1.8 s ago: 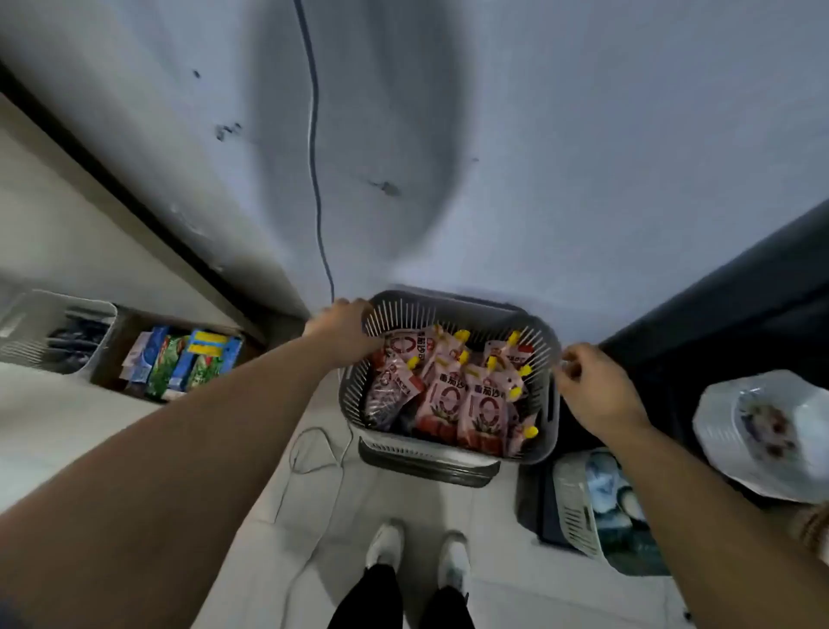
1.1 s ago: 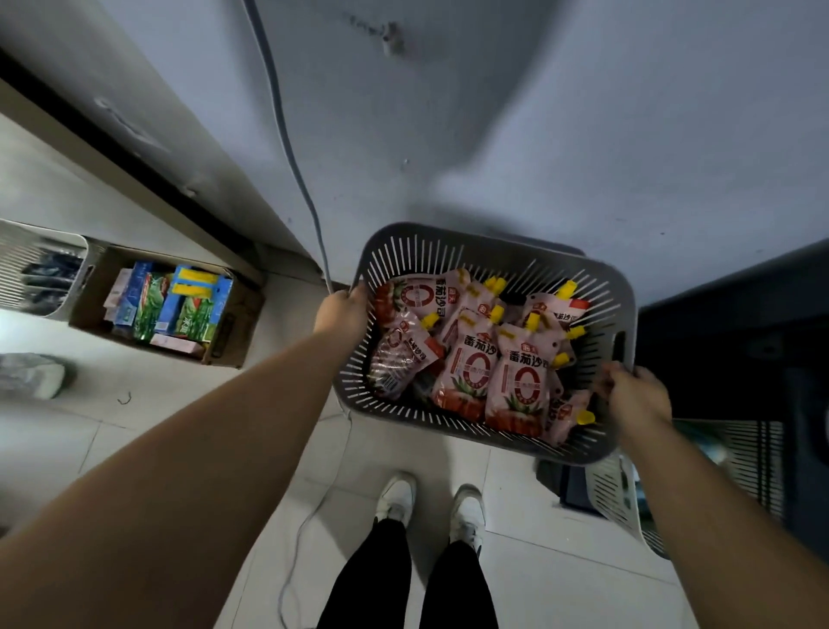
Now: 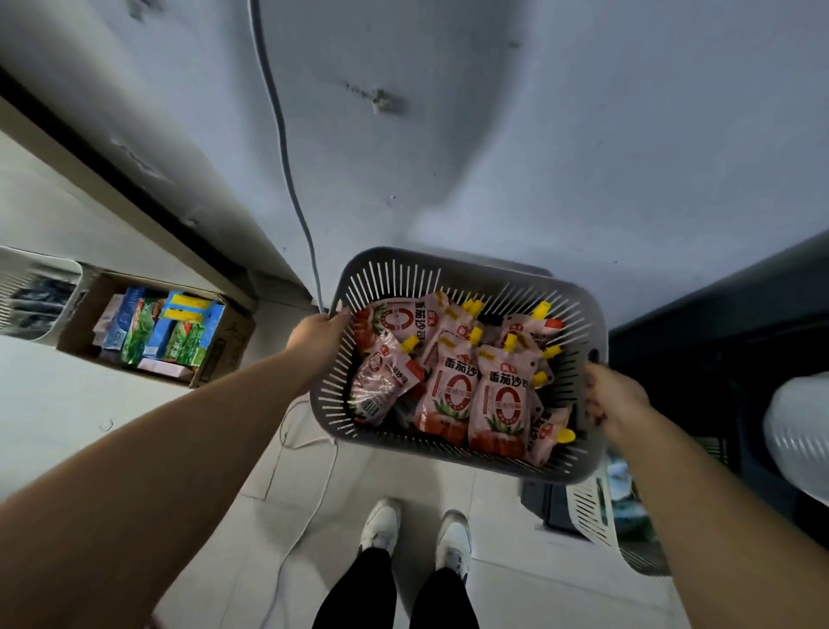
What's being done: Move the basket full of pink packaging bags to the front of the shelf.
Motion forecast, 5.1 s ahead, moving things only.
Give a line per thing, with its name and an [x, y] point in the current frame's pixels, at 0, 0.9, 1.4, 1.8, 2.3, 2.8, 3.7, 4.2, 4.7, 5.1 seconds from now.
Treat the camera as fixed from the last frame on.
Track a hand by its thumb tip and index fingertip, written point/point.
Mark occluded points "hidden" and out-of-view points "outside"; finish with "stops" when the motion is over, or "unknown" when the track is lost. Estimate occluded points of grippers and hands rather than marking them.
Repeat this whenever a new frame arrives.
gray slotted plastic basket: [460, 366] [330, 448] outside hidden hidden hidden hidden hidden hidden hidden
left hand: [346, 308]/[351, 334] [39, 532]/[45, 557] outside unknown
right hand: [578, 363]/[579, 379] [529, 329]/[538, 353] outside/[50, 590] outside unknown

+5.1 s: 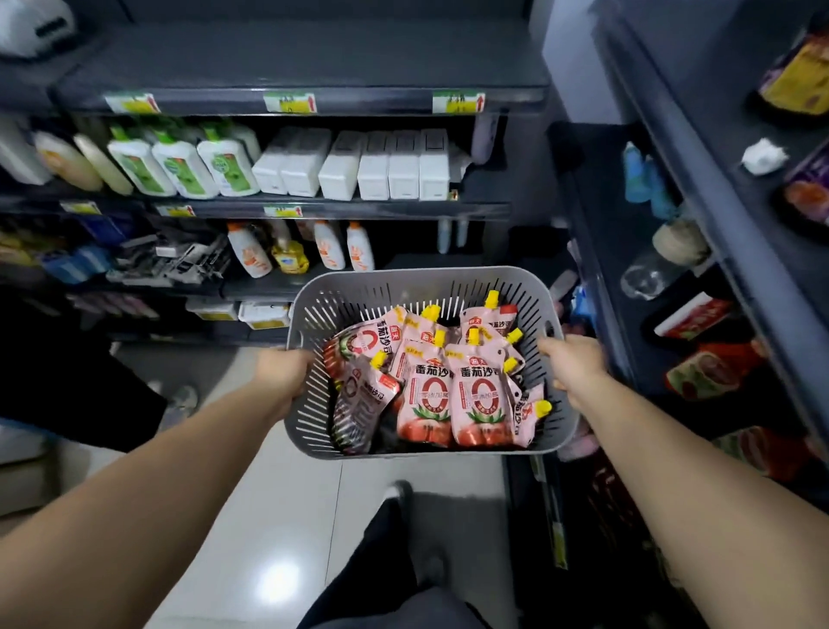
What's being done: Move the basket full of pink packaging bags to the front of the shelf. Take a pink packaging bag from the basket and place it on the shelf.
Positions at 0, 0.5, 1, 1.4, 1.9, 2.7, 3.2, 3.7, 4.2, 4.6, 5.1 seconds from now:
gray slotted plastic basket: [431, 363] [437, 297] [428, 291] [428, 293] [426, 290] [428, 308] stops
pink ketchup pouch with yellow cap: [426, 396] [426, 396] [426, 396] [426, 396] [426, 396] [428, 314] [431, 316] [400, 293] [397, 294] [402, 260] [449, 151]
pink ketchup pouch with yellow cap: [481, 396] [481, 396] [481, 396] [481, 396] [481, 396] [460, 311] [458, 304] [445, 289] [449, 308] [461, 263] [533, 172]
left hand: [307, 370]/[301, 362] [340, 298]/[339, 292] [345, 303]/[343, 302] [352, 299]/[351, 302] [351, 294]/[336, 292] [434, 310]/[414, 325] [440, 316]/[424, 325] [409, 289]/[403, 300] [406, 282]/[395, 300] [405, 262]/[407, 261] [453, 146]/[455, 156]
right hand: [536, 342]/[538, 349] [523, 283]/[523, 287] [499, 270]/[501, 270] [495, 275]/[495, 278] [492, 270]/[503, 263] [454, 305]/[474, 301] [455, 298]/[464, 288] [449, 279]/[447, 275] [445, 309]/[452, 302] [457, 265]/[463, 256] [532, 179]/[542, 159]

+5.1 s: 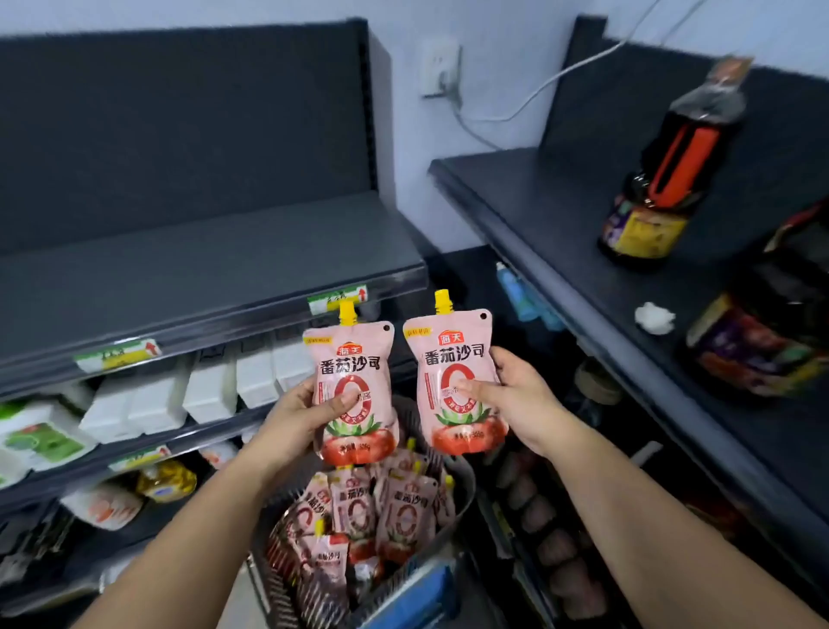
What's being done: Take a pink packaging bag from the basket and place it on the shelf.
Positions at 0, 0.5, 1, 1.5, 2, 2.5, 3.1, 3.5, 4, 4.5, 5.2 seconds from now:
pink ketchup pouch with yellow cap: [352, 392] [704, 523] hidden hidden hidden hidden hidden hidden hidden hidden hidden
pink ketchup pouch with yellow cap: [455, 381] outside hidden hidden hidden hidden hidden hidden hidden hidden hidden
left hand: [359, 399]/[358, 382] [691, 536]/[701, 486] unknown
right hand: [457, 390]/[458, 364] outside unknown

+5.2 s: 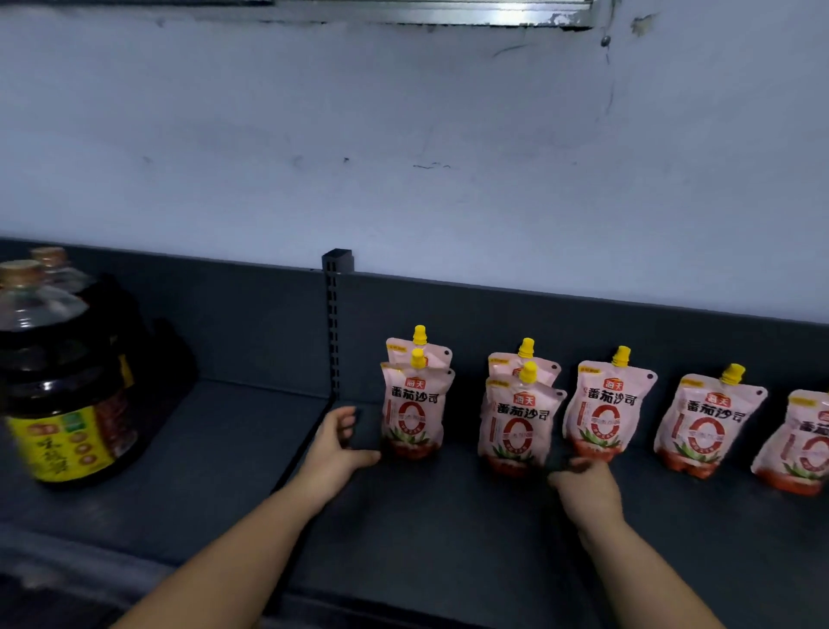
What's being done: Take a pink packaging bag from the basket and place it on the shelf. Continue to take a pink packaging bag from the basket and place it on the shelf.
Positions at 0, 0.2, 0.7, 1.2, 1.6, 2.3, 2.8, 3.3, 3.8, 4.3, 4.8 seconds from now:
left hand: [378, 461]/[357, 414] [342, 464]/[317, 422] outside outside unknown
right hand: [549, 484]/[564, 470] [509, 501]/[511, 513] [123, 510]/[160, 472] outside outside outside outside outside outside outside outside

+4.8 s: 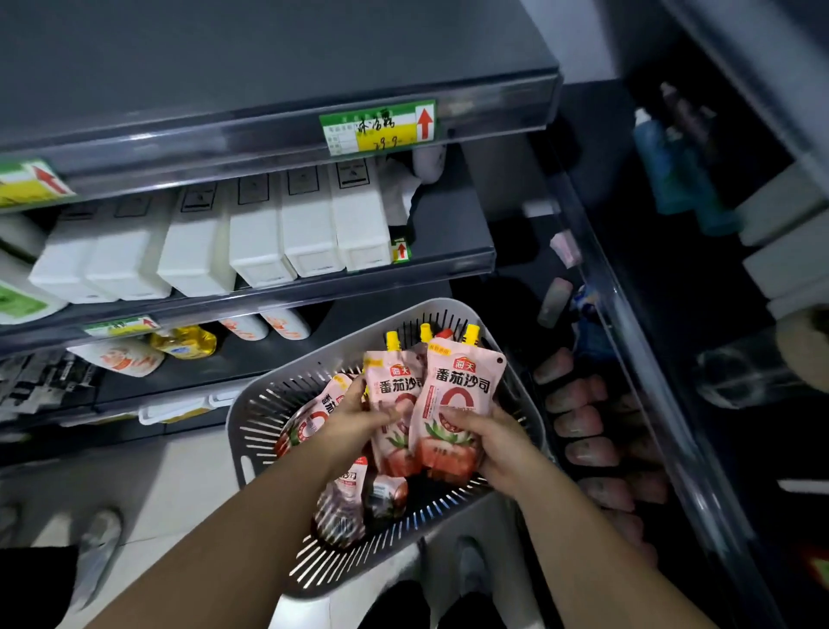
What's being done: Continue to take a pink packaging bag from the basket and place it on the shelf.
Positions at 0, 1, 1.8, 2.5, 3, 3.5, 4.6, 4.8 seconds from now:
pink ketchup pouch with yellow cap: [395, 410] [586, 422] hidden hidden hidden hidden hidden hidden
pink ketchup pouch with yellow cap: [455, 407] [802, 520] hidden hidden hidden hidden hidden hidden
left hand: [407, 411]/[397, 379] [579, 484]/[589, 370] unknown
right hand: [436, 420]/[440, 402] [732, 532]/[738, 456] unknown

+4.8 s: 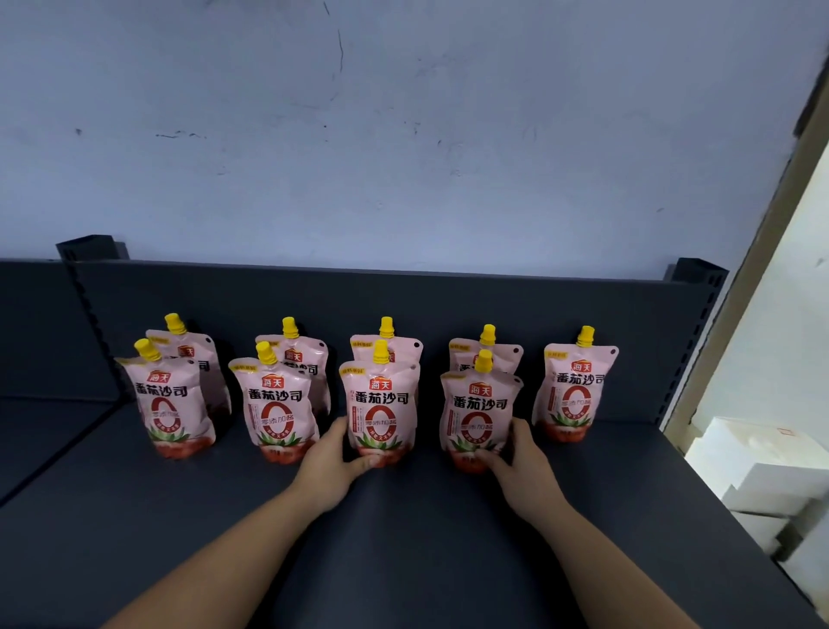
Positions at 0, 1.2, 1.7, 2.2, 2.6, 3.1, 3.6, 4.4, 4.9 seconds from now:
left hand: [378, 457]/[363, 416] [228, 534]/[232, 476] outside unknown
right hand: [478, 453]/[493, 424] [381, 522]/[418, 464] outside unknown

